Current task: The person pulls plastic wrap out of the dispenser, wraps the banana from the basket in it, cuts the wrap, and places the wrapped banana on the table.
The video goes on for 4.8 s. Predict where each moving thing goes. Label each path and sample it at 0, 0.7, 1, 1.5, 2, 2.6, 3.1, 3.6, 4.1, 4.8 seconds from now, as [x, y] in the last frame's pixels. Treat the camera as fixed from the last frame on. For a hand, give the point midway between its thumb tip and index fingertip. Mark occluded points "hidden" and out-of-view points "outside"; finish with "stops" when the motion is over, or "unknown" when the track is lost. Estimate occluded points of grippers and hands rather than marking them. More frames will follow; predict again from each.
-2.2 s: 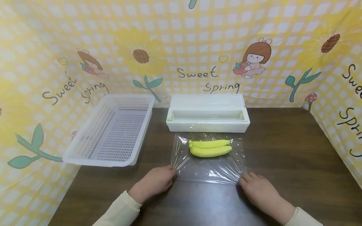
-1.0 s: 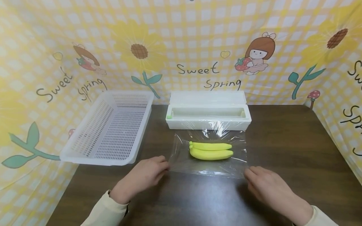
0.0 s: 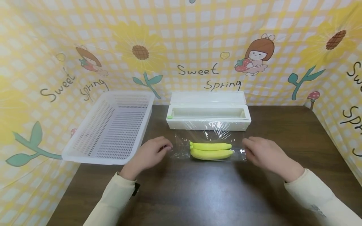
yellow banana bunch: [211, 151] [211, 151] [211, 151] [211, 151] [211, 151] [211, 151] [212, 148] [211, 148] [212, 149] [209, 139]
clear plastic wrap sheet: [209, 146] [210, 144] [211, 144] [211, 145] [210, 145] [211, 144] [212, 144] [212, 143] [212, 143] [209, 137]
left hand: [166, 147] [173, 139] [174, 143] [174, 145] [176, 135] [177, 129] [192, 138] [191, 137] [189, 139] [188, 131]
right hand: [241, 150] [232, 146] [231, 148] [231, 149] [231, 145] [230, 142] [217, 148] [216, 147] [217, 148] [217, 134]

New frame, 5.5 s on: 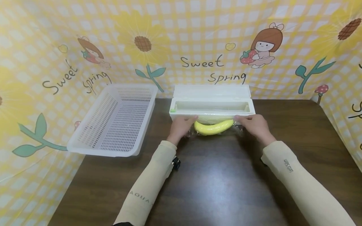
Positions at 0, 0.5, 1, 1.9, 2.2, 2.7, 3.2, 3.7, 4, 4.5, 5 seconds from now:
left hand: [187, 122] [170, 119] [164, 106] [171, 107] stops
right hand: [231, 120] [238, 109] [238, 107] unknown

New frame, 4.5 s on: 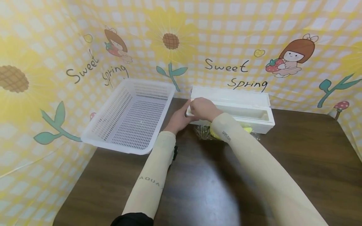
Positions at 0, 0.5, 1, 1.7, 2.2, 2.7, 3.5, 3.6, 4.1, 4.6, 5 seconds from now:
green slide cutter: hidden hidden [192, 111] [195, 111] [197, 111] [200, 112] stops
right hand: [188, 112] [186, 111] [187, 109] [189, 107] [192, 107] [195, 110] stops

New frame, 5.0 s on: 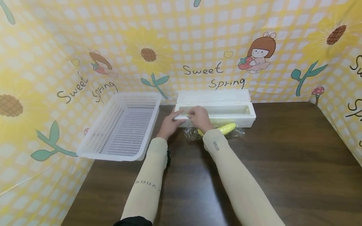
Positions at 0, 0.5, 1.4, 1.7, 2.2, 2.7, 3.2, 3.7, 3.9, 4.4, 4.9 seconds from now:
green slide cutter: [188, 115] [192, 115] [204, 114] [210, 114] [212, 114] [215, 114] [217, 114] [224, 114] [226, 114] [231, 114] [234, 114]
right hand: [183, 115] [186, 115] [197, 114] [202, 114] [206, 114] [208, 114] [210, 114] [216, 114] [218, 114] [222, 114] [226, 114]

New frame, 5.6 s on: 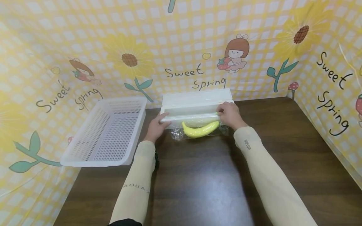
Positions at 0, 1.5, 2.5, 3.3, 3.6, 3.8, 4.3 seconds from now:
green slide cutter: [219, 113] [229, 113] [233, 112] stops
right hand: [212, 113] [222, 112] [227, 111] [223, 121] [220, 122] [220, 122] [221, 124]

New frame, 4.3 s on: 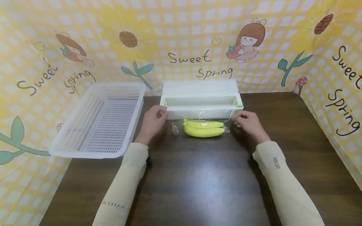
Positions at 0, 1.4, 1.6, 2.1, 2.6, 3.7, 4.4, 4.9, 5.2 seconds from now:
left hand: [161, 112] [165, 114] [164, 117] [163, 134] [169, 136] [183, 132] [170, 121] [169, 115] [179, 112]
right hand: [226, 118] [226, 114] [227, 118] [227, 129] [221, 134] [191, 135] [191, 135] unknown

